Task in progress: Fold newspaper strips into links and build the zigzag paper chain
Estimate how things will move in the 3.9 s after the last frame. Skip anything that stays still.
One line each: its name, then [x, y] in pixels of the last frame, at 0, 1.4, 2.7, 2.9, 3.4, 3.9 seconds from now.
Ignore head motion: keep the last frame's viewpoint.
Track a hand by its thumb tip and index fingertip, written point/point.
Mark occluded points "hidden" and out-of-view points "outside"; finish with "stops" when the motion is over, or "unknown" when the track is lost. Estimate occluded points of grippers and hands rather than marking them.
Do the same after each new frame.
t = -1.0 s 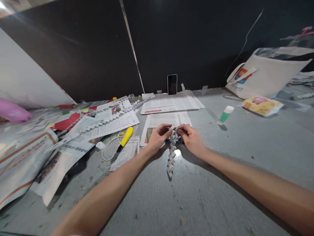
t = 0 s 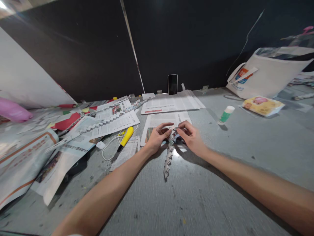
short zigzag paper chain: [170, 153] [171, 154] [166, 151] [167, 152] [168, 154] [163, 153]
right hand: [177, 128]/[179, 132] [176, 129]/[179, 133] [174, 129]/[177, 136] [174, 130]/[176, 135] [173, 129]/[184, 137] [174, 129]/[177, 138]

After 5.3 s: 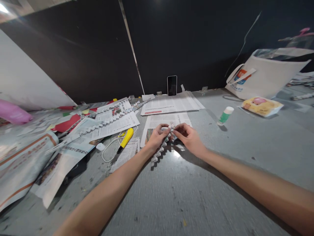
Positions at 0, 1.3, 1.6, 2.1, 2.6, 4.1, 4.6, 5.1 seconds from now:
short zigzag paper chain: [162, 147] [162, 150] [163, 151] [163, 148] [163, 149] [163, 155] [162, 155] [161, 151]
left hand: [172, 128]/[169, 127] [173, 130]/[164, 133] [174, 131]/[165, 134] [173, 130]/[170, 129] [175, 132]/[170, 132] [178, 135]/[171, 135] [178, 135]/[170, 136] [174, 131]/[167, 131]
right hand: [173, 131]/[175, 132] [172, 132]/[176, 139] [172, 132]/[176, 140] [175, 129]/[175, 124] [175, 130]/[175, 129] stops

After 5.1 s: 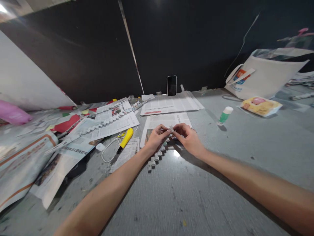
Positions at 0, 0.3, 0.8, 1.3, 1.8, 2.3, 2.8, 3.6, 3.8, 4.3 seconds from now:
short zigzag paper chain: [161, 151] [162, 152] [162, 152] [161, 151] [163, 149] [167, 149] [169, 150] [169, 149] [169, 148] [165, 152]
newspaper piece for a folded strip: [126, 155] [126, 155] [126, 155] [126, 155] [126, 155] [126, 155] [128, 153] [131, 153] [132, 155] [171, 132]
left hand: [174, 131]/[167, 132] [173, 130]/[168, 130] [173, 131]/[169, 129] [173, 130]/[169, 131] [172, 129]/[169, 131] [162, 130]/[161, 123] [132, 157]/[129, 148] [123, 159]/[124, 149] [130, 144]/[131, 139] [165, 124]/[164, 121]
right hand: [173, 131]/[174, 130] [173, 131]/[174, 130] [173, 131]/[174, 130] [172, 133]/[173, 131] [173, 131]/[173, 130] [179, 130]/[180, 129] [178, 129]/[180, 129] [178, 129]/[179, 130] [178, 129]/[177, 128] [175, 128]/[180, 136]

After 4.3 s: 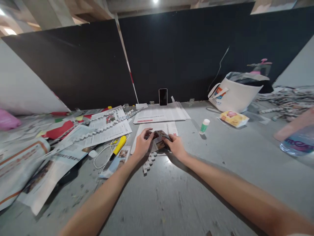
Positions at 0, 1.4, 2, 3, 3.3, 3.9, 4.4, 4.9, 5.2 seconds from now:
newspaper piece for a folded strip: [159, 141] [161, 136] [161, 134] [161, 136] [161, 139] [161, 139] [161, 134] [163, 139] [162, 138]
left hand: [155, 133]/[154, 130] [145, 141]/[148, 138] [157, 135]/[156, 134] [157, 135]/[157, 134] [160, 139]/[159, 141] [162, 141]/[163, 143] [157, 137]/[157, 135] [154, 138]/[158, 140] [163, 140]/[165, 141]

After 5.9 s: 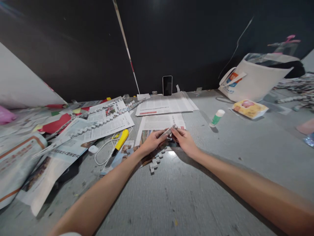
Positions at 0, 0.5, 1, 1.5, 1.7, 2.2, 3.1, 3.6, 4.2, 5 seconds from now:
left hand: [169, 134]/[169, 139] [169, 133]/[168, 141] [169, 133]/[166, 142] [171, 135]/[168, 144] [170, 135]/[167, 144] [169, 135]/[166, 144] [170, 135]/[168, 143] [169, 135]/[164, 143] [166, 131]/[163, 140] [163, 132]/[160, 131]
right hand: [171, 128]/[175, 139] [172, 128]/[175, 139] [181, 122]/[174, 126] [173, 126]/[177, 137] [175, 125]/[173, 133] [172, 127]/[180, 139] unknown

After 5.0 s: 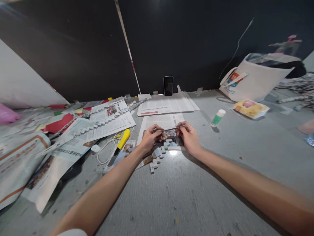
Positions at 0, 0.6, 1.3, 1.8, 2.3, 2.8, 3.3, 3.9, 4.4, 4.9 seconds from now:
left hand: [164, 131]/[162, 131] [169, 134]/[169, 132] [170, 135]/[168, 142] [171, 136]/[169, 142] [171, 136]/[170, 143] [172, 136]/[170, 143] [171, 135]/[169, 143] [173, 136]/[170, 144] [171, 135]/[170, 144] [169, 135]/[168, 145]
right hand: [179, 128]/[178, 127] [177, 125]/[177, 125] [171, 129]/[176, 137] [171, 129]/[173, 138] [170, 130]/[174, 138] [175, 126]/[174, 134] [171, 128]/[173, 135] [182, 122]/[177, 126] [171, 129]/[168, 133] [175, 135]/[165, 128]

